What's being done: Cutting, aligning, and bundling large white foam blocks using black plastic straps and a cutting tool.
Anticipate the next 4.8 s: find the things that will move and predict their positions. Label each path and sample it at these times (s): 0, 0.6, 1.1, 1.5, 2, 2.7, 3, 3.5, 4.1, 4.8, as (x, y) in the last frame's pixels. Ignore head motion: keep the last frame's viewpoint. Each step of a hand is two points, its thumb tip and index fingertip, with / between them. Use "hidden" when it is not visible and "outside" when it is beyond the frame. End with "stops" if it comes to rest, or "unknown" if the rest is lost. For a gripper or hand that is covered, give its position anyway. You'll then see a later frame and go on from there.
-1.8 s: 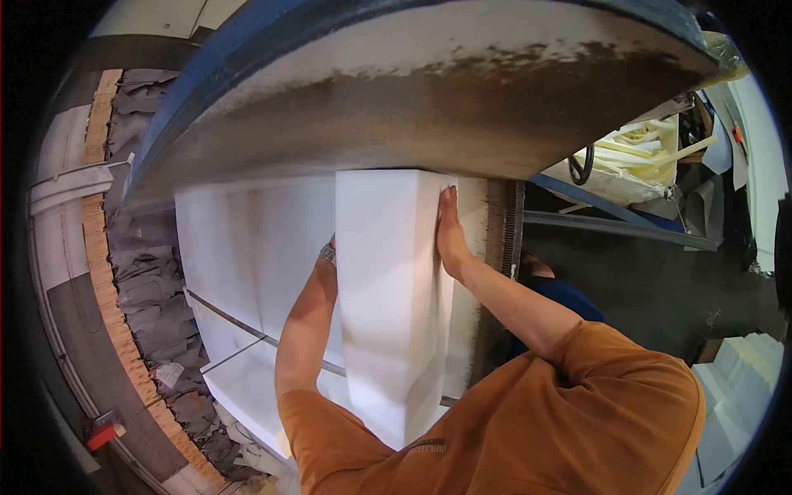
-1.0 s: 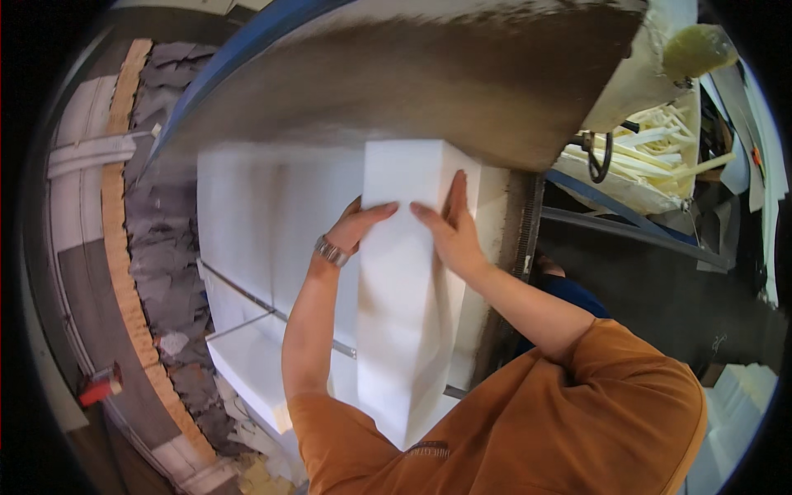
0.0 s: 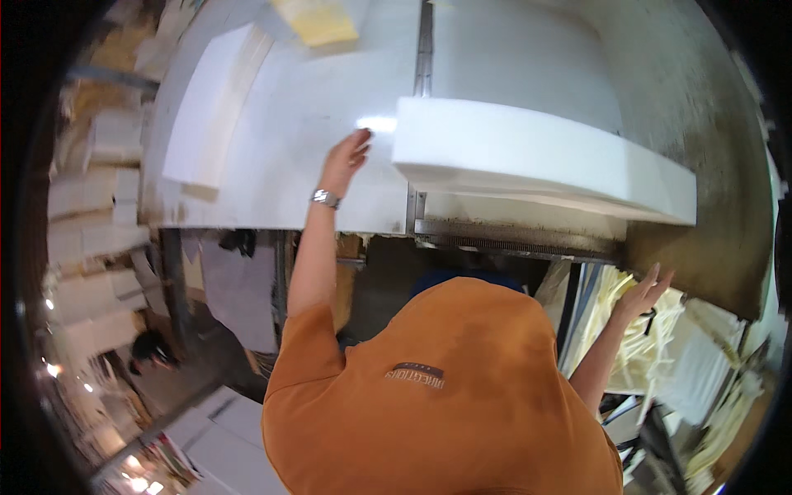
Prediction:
long white foam block: (551, 155) (545, 151) (544, 156) (560, 170) (557, 165) stops
left hand: (356, 131)/(368, 129) (408, 158)/(412, 151) (391, 133)/(397, 124) (388, 135)/(394, 130) (370, 137)/(385, 141) (400, 176)/(395, 162) (396, 163)/(402, 160) (392, 156)/(404, 164) (390, 162)/(401, 169) (408, 172)/(413, 177)
right hand: (657, 269)/(668, 268) (653, 194)/(667, 183) (658, 260)/(673, 256) (620, 325)/(610, 328) (612, 265)/(599, 263) (607, 269)/(592, 269) (635, 318)/(627, 319) (655, 309)/(646, 307) (654, 307)/(645, 304) (635, 308)/(633, 317)

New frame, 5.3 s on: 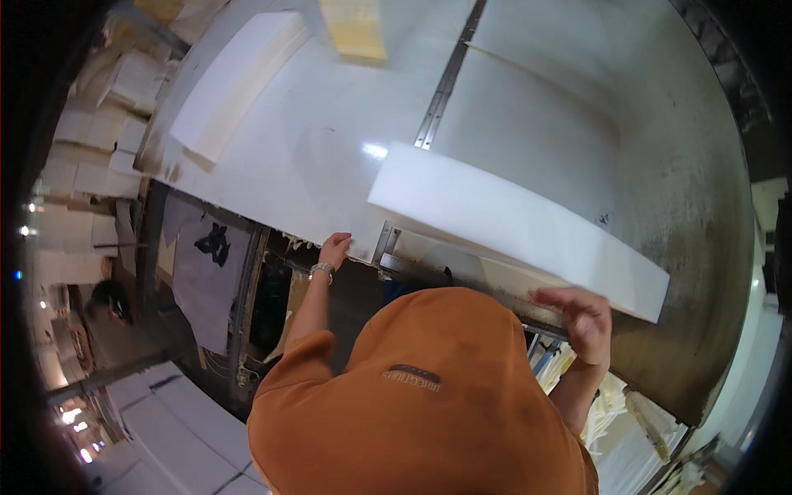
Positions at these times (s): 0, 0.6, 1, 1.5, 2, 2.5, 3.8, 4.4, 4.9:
sliding metal cutting table: (402, 111) (383, 124) (389, 122) (391, 124) (376, 124) (377, 125) (377, 125) (367, 128) (375, 114)
left hand: (348, 240)/(348, 237) (335, 280)/(334, 268) (339, 268)/(336, 258) (344, 263)/(343, 255) (346, 264)/(343, 254) (347, 263)/(343, 254) (347, 261)/(344, 249) (342, 256)/(343, 249) (346, 265)/(343, 247)
right hand: (570, 311)/(544, 287) (481, 193)/(506, 169) (469, 187)/(495, 166) (479, 200)/(507, 186) (482, 215)/(508, 200) (478, 218)/(507, 204) (489, 206)/(519, 191) (487, 207)/(517, 192) (489, 198)/(521, 185)

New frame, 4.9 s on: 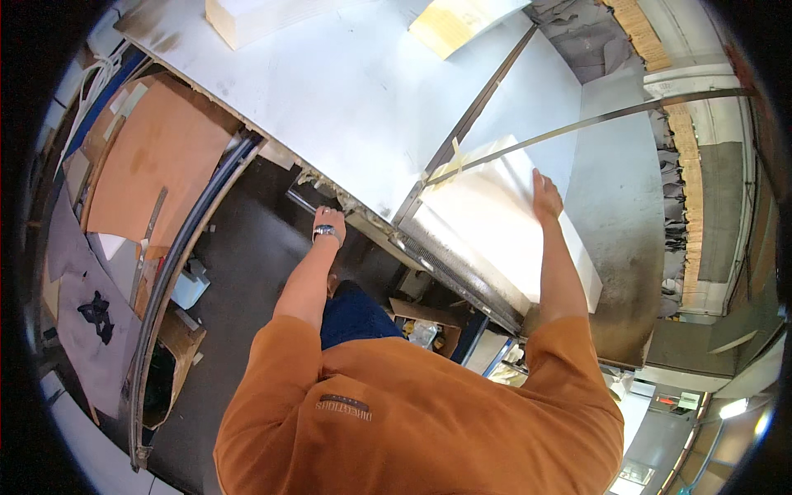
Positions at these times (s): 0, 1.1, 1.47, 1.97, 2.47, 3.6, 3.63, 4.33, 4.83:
long white foam block: (514, 223) (511, 221) (511, 221) (507, 218) (496, 216) (484, 214) stops
black handwheel: hidden (547, 370) (547, 370) (544, 372) (533, 373) (524, 372) stops
sliding metal cutting table: (402, 105) (431, 98) (499, 118) stops
left hand: (336, 234)/(336, 214) (330, 244)/(328, 230) (406, 121)/(397, 118) (471, 124)/(458, 118) (451, 108)/(442, 105) (429, 95)/(420, 92) (429, 95)/(420, 93) (436, 104)/(426, 101) (437, 101)/(429, 99)
right hand: (535, 172)/(543, 175) (430, 394)/(429, 400) (510, 414)/(505, 424) (560, 372)/(552, 381) (548, 373)/(541, 376) (536, 377)/(535, 376) (537, 379)/(535, 378) (539, 380)/(534, 385) (536, 375)/(531, 386)

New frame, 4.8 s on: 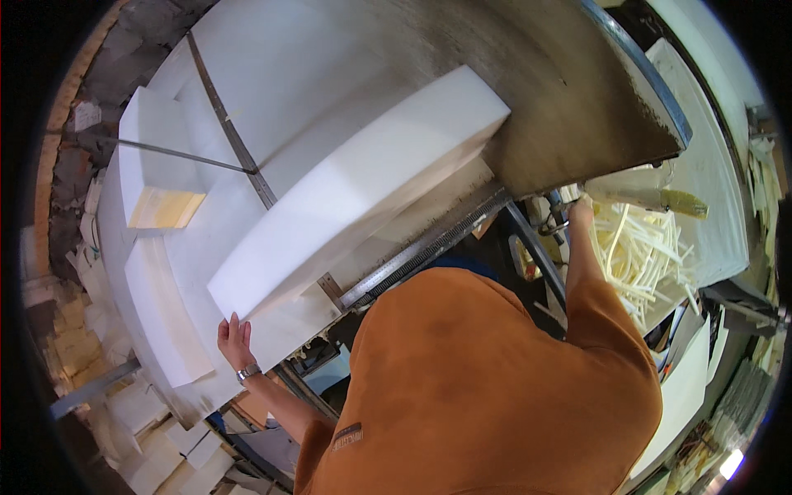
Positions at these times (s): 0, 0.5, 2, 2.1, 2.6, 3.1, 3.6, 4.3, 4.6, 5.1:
long white foam block: (359, 192) (341, 197) (336, 202) (340, 201) (342, 207) (343, 209) (353, 188) (362, 175) (366, 169) (376, 170)
sliding metal cutting table: (235, 192) (235, 192) (205, 273) (206, 273) (211, 273) (209, 276) (228, 290) (229, 299) (220, 301) (227, 317)
left hand: (232, 316)/(231, 318) (238, 319)/(237, 322) (247, 328)/(220, 307) (248, 328)/(224, 306) (253, 325)/(236, 303) (253, 326)/(232, 304) (322, 345)/(315, 340) (334, 336)/(322, 331) (331, 329)/(322, 327) (340, 327)/(325, 324)
right hand: (568, 199)/(576, 207) (371, 239)/(366, 232) (296, 232)/(292, 196) (296, 235)/(295, 196) (310, 240)/(309, 201) (311, 235)/(311, 193) (314, 229)/(314, 183) unknown

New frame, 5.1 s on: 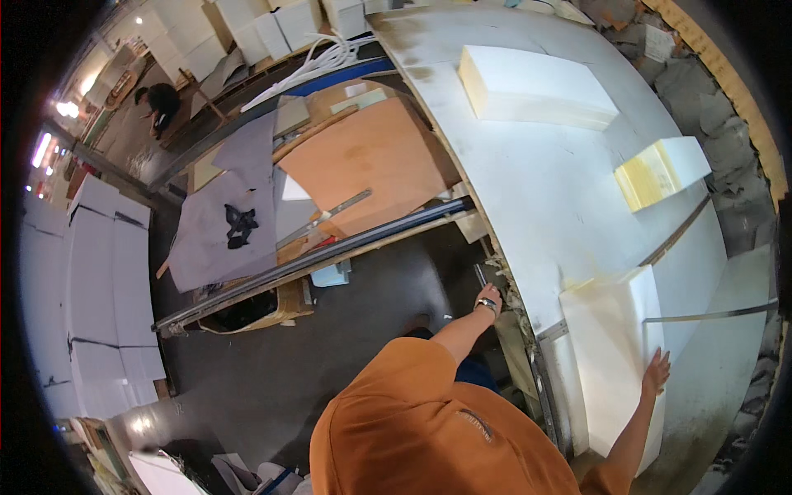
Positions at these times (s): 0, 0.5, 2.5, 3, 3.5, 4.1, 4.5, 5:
sliding metal cutting table: (575, 217) (577, 216) (608, 239) stops
left hand: (489, 319)/(492, 300) (474, 321)/(483, 308) outside (643, 415)/(648, 417) (653, 292)/(624, 275) (640, 305)/(618, 305) (632, 299)/(612, 300) (623, 282)/(604, 284)
right hand: (657, 349)/(670, 352) (655, 352)/(668, 353) outside (338, 450)/(342, 449) outside outside stops

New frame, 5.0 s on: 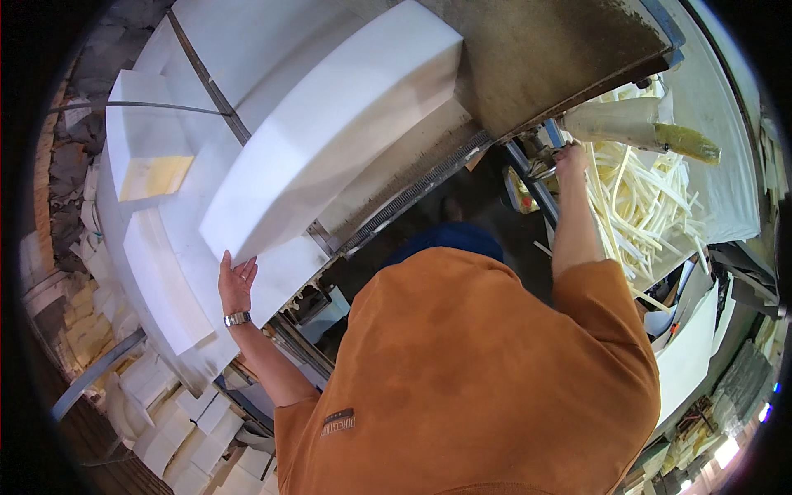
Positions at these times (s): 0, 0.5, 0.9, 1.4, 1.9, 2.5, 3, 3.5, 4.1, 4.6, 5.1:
long white foam block: (332, 130) (324, 137) (318, 143) (319, 144) (313, 147) (309, 156) (312, 159) (308, 146) (315, 133) (316, 123) (316, 120)
black handwheel: (548, 165) (542, 174) (528, 177) (526, 177) (520, 177) (370, 227) (370, 227) hidden hidden hidden hidden
sliding metal cutting table: (217, 148) (217, 148) (217, 148) (217, 148) (217, 148) (217, 148) (238, 168) (229, 165) (224, 166) (220, 162) (215, 157)
left hand: (224, 252)/(239, 246) (220, 261)/(231, 254) (217, 264)/(228, 256) (216, 268)/(226, 259) (217, 270)/(226, 262) (230, 257)/(238, 251) (231, 260)/(240, 250) (223, 258)/(236, 243) (223, 255)/(236, 234) (223, 250)/(233, 229) (224, 248)/(235, 228)
right hand: (574, 140)/(569, 144) (562, 145)/(572, 147) (558, 137)/(564, 135) (557, 144)/(568, 147) (555, 154)/(557, 155) (438, 196)/(448, 188) (242, 170)/(234, 138) (251, 170)/(245, 133) (261, 165)/(258, 122) (269, 156)/(263, 118) (268, 158)/(263, 118)

